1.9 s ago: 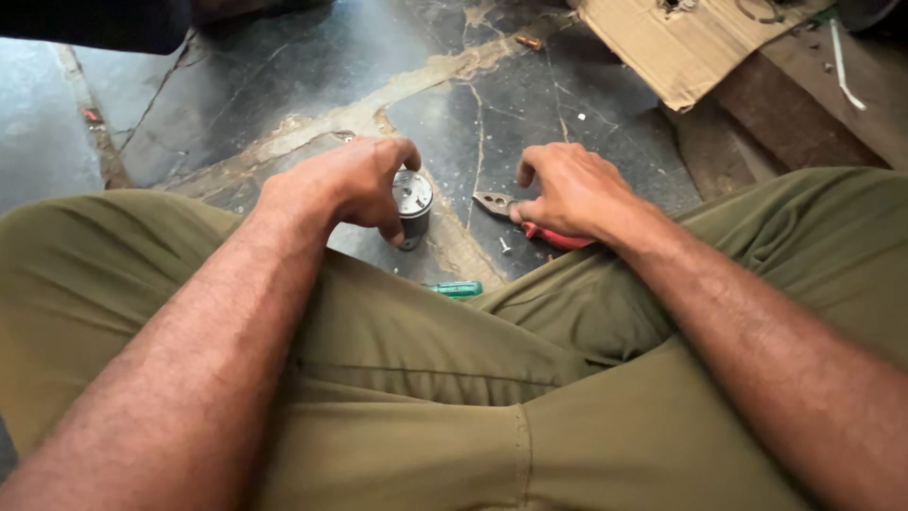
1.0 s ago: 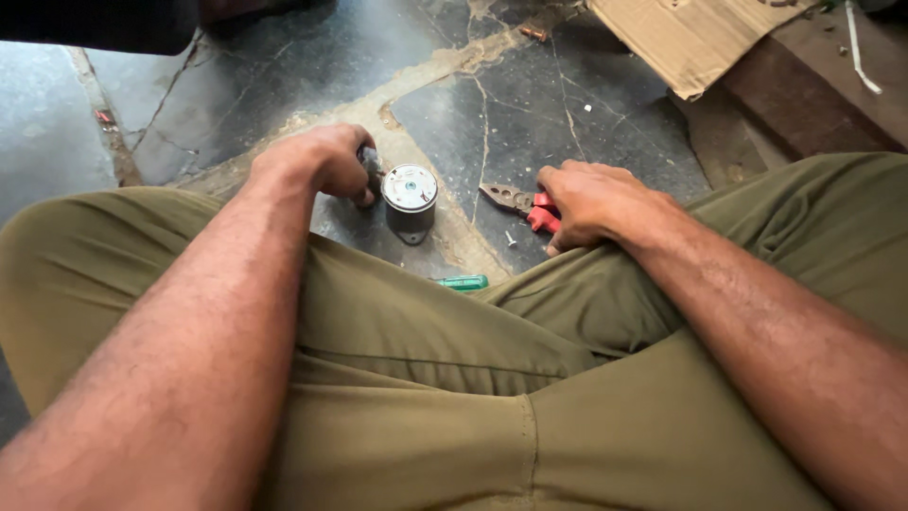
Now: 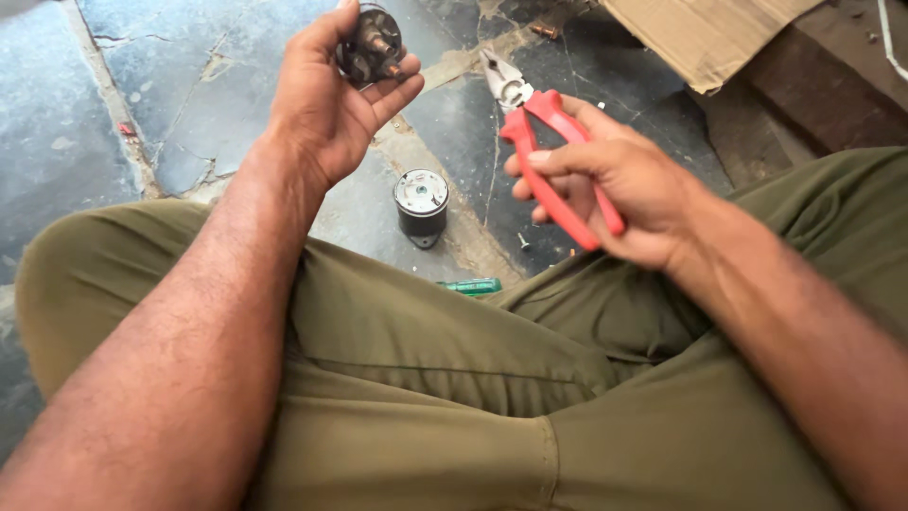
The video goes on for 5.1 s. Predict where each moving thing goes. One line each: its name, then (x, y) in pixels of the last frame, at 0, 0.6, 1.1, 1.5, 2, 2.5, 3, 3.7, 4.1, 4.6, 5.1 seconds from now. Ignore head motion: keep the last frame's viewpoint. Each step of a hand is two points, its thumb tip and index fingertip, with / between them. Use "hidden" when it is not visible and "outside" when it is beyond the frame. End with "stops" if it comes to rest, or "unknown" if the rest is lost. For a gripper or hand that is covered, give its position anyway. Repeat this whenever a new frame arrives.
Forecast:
red-handled pliers: (539, 135) (488, 165) (486, 156) (493, 158) (524, 141) (570, 202) stops
black solenoid cap with copper studs: (369, 45) (425, 41) (433, 42) (437, 46) (424, 102) (452, 106) (479, 130) (468, 138) (468, 141) (468, 157) (460, 168)
left hand: (346, 5)/(378, 32) (403, 7)/(423, 22) (408, 6)/(431, 21) (415, 14)/(432, 30) (439, 70)/(425, 81) (465, 68)/(464, 80) (498, 94)/(479, 103) (488, 95)/(481, 117) (477, 99)/(477, 125) (469, 116)/(479, 144) (475, 105)/(462, 144)
right hand: (542, 156)/(528, 123) (522, 158)/(465, 164) (526, 142)/(475, 163) (528, 134)/(495, 170) (566, 186)/(535, 148) (522, 146)/(540, 120) (506, 138)/(510, 134) (481, 153)/(493, 136) (474, 136)/(475, 127) (461, 161)/(488, 152) (458, 146)/(460, 156)

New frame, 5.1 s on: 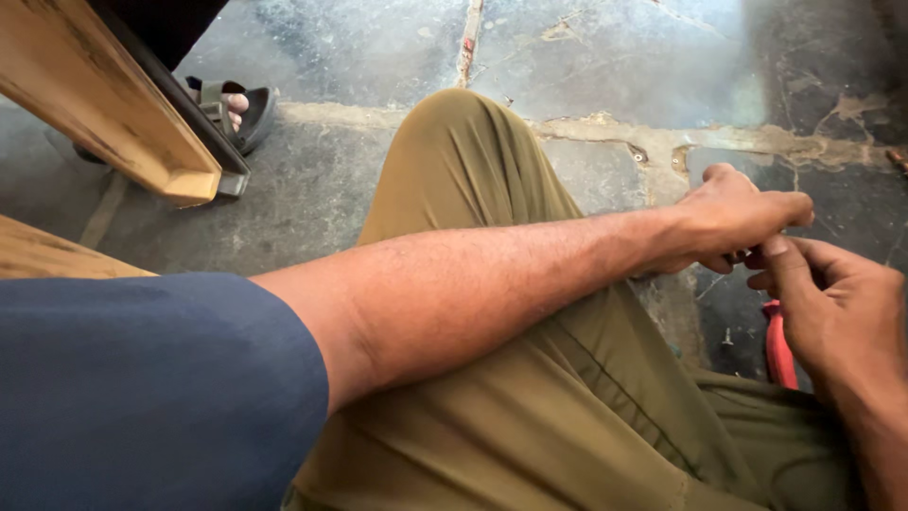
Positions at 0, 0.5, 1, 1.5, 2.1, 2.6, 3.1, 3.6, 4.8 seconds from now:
red-handled pliers: (777, 329) (777, 329) (777, 329) (777, 329) (777, 329) (777, 329) (777, 329) (777, 329) (776, 309)
black solenoid cap with copper studs: (746, 253) (745, 253) (759, 261) (756, 252) (774, 254) (793, 245) (794, 237) (828, 219) (763, 132)
left hand: (814, 208)/(758, 231) (809, 210)/(774, 248) (822, 232)/(765, 261) (818, 231)/(769, 254) (838, 237)/(781, 247) (856, 221)/(803, 233) (852, 201)/(816, 232) (883, 157)/(831, 203) (814, 56)/(764, 117)
right hand: (772, 236)/(755, 242) (776, 237)/(767, 243) (784, 251)/(767, 270) (778, 248)/(760, 267) (809, 260)/(808, 262) (807, 254)/(825, 252) (810, 244)/(820, 248) (843, 234)/(852, 232) (798, 371)/(846, 330)

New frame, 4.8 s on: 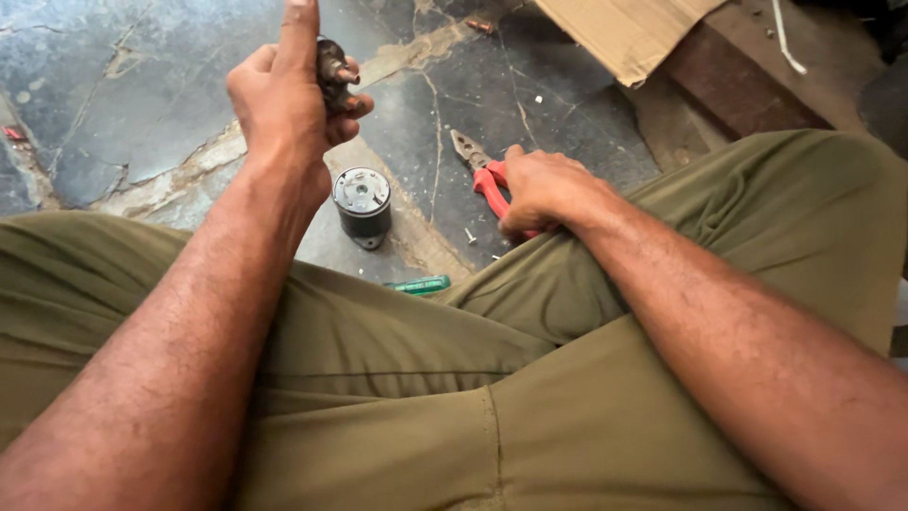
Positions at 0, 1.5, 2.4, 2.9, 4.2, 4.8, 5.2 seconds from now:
red-handled pliers: (497, 185) (390, 169) (400, 169) (413, 164) (481, 154) (461, 165) (463, 184)
black solenoid cap with copper studs: (331, 77) (306, 38) (310, 38) (322, 48) (356, 129) (334, 88) (333, 71)
left hand: outside/(324, 63) outside/(312, 10) outside/(323, 10) outside/(318, 12) (373, 69)/(363, 119) (332, 18)/(357, 46) (320, 10)/(352, 23)
right hand: (519, 229)/(525, 177) (447, 133)/(403, 216) (450, 142)/(415, 207) (419, 184)/(413, 221) (541, 193)/(511, 159) (499, 177)/(471, 230) (513, 168)/(485, 253)

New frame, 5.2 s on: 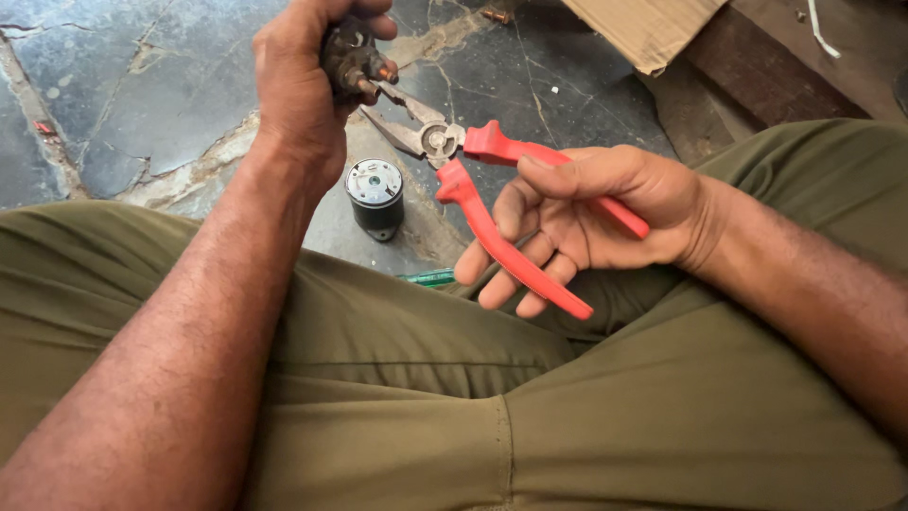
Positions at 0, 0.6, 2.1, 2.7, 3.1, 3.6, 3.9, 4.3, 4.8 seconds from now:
red-handled pliers: (482, 170) (484, 164) (473, 160) (482, 157) (481, 168) (497, 124) (473, 155) (478, 170) (481, 173)
black solenoid cap with copper studs: (352, 60) (359, 62) (363, 68) (369, 59) (382, 71) (384, 86) (357, 76) (363, 84) (372, 87)
left hand: outside/(371, 11) outside/(375, 6) (340, 0)/(377, 25) outside/(395, 26) (358, 7)/(402, 39) (362, 33)/(396, 59) (330, 21)/(363, 45) (344, 23)/(377, 54) (356, 26)/(389, 56)
right hand: (534, 154)/(505, 239) (539, 141)/(513, 229) (521, 144)/(479, 224) (530, 127)/(495, 216) (521, 169)/(494, 223) (495, 154)/(481, 159) (488, 171)/(460, 188) (511, 178)/(464, 201) (501, 186)/(474, 217)

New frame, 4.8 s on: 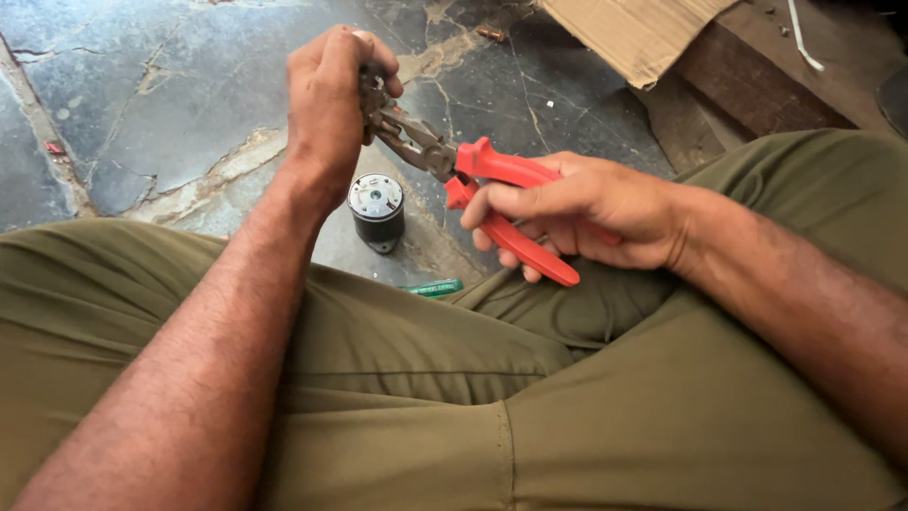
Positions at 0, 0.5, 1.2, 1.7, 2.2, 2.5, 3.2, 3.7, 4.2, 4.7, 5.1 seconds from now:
red-handled pliers: (480, 182) (491, 174) (524, 136) (528, 146) (521, 157) (522, 150) (505, 152) (500, 149) (512, 136) stops
black solenoid cap with copper studs: (372, 99) (375, 153) (398, 119) (402, 124) (396, 132) (398, 125) (380, 133) (387, 127) (391, 116) (397, 120) (388, 125)
left hand: (355, 41)/(388, 69) (381, 103)/(395, 138) (408, 71)/(404, 131) (421, 95)/(416, 99) (415, 77)/(397, 148) (404, 55)/(386, 146) (398, 51)/(396, 121) (404, 66)/(400, 116) (399, 59)/(394, 115) (413, 107)/(408, 74) (408, 68)/(406, 126)
right hand: (499, 195)/(473, 225) (549, 219)/(499, 187) (578, 184)/(526, 151) (581, 186)/(528, 152) (564, 188)/(515, 165) (572, 187)/(510, 161) (564, 191)/(500, 160) (557, 190)/(501, 161) (566, 190)/(512, 152) stops

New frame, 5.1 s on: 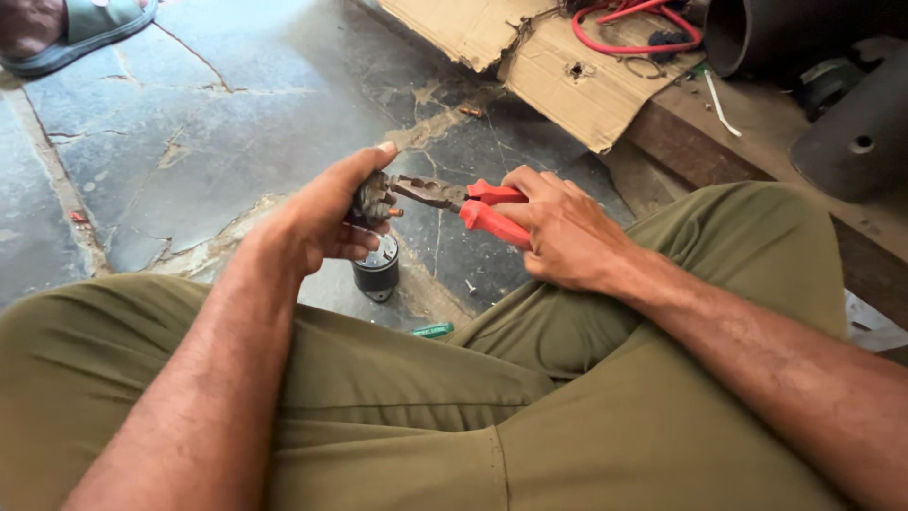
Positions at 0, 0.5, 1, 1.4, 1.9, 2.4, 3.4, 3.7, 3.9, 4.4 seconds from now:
red-handled pliers: (485, 206) (476, 207) (470, 178) (474, 171) (473, 170) (463, 170) (456, 212) (456, 210) (457, 212) (459, 174)
black solenoid cap with copper studs: (372, 200) (361, 201) (364, 202) (361, 185) (358, 167) (331, 154) (342, 143) (344, 143) (349, 151) (340, 159)
left hand: (389, 153)/(388, 200) (383, 144)/(381, 181) (378, 150)/(379, 191) (370, 139)/(373, 183) (370, 147)/(360, 156) (325, 107)/(349, 150) (332, 113)/(370, 97) (335, 116)/(372, 98) (342, 114)/(374, 108) (329, 108)/(352, 161)
right hand: (532, 246)/(486, 217) (531, 246)/(481, 218) (501, 192)/(472, 170) (515, 189)/(475, 171) (507, 188)/(473, 171) (504, 211)/(467, 191) (488, 214)/(463, 251) (487, 213)/(462, 250) (474, 234)/(467, 255) (496, 204)/(472, 186)

